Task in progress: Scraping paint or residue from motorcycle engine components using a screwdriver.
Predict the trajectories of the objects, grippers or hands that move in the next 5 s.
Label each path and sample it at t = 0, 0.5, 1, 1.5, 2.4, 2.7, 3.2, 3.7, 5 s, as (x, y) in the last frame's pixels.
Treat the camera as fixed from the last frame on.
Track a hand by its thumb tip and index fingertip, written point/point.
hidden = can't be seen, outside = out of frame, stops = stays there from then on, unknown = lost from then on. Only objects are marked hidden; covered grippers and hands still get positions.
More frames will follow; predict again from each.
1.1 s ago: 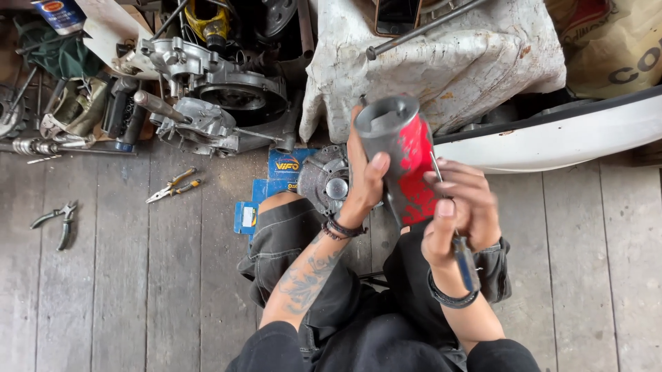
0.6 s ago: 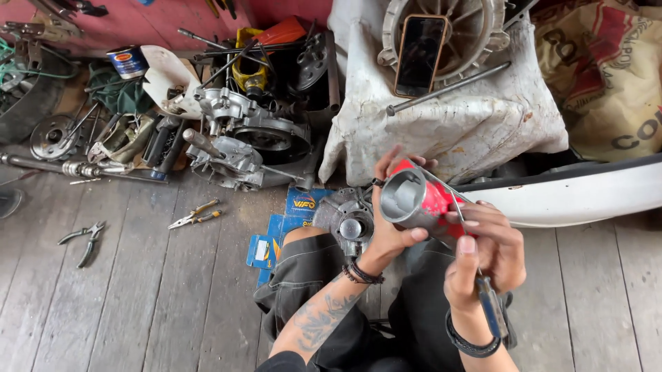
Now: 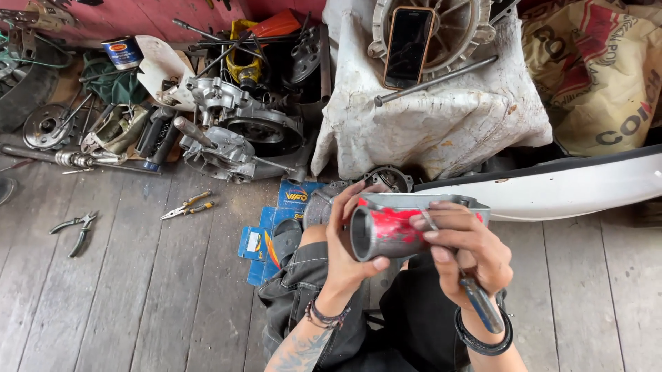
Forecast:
metal housing with chipped red paint: (416, 226) (428, 251) (425, 252) (410, 243) (393, 231) (392, 232) (393, 234) (387, 231) (383, 236)
screwdriver with blue and black handle: (462, 274) (508, 312) (462, 316) (423, 302) (403, 282) (404, 287) (407, 285) (403, 285) (401, 294)
left hand: (385, 262)/(362, 185) (379, 282)/(367, 220) (386, 304)/(373, 239) (374, 295)/(365, 238) (360, 281)/(351, 234) (359, 282)/(348, 235) (362, 280)/(352, 232) (354, 274)/(349, 228) (355, 277)/(346, 236)
right hand: (441, 244)/(431, 239) (490, 276)/(471, 260) (414, 288)/(418, 278) (385, 284)/(406, 283) (394, 293)/(376, 276) (373, 279)/(383, 286) (380, 287)/(382, 278) (375, 285)/(382, 283) (378, 288)/(383, 287)

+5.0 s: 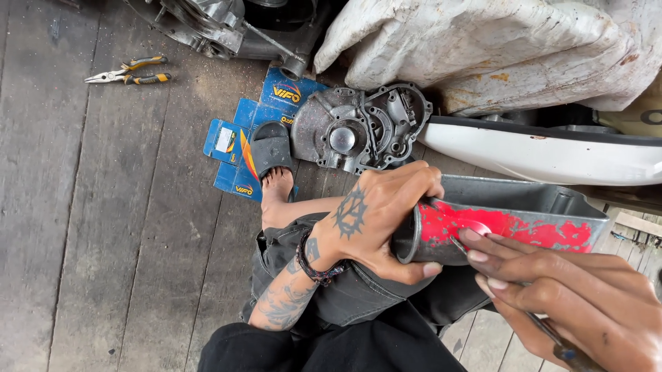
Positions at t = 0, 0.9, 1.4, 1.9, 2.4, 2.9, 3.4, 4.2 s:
screwdriver with blue and black handle: (534, 319) (555, 304) (557, 319) (544, 324) (534, 323) (558, 327) (553, 302) (540, 322)
right hand: (484, 293)/(499, 298) (482, 265)/(503, 269) (502, 304)/(509, 301) (486, 296)/(473, 274) (475, 284)/(484, 273) (563, 322)/(507, 298) (486, 253)/(505, 269) (483, 303)/(494, 295)

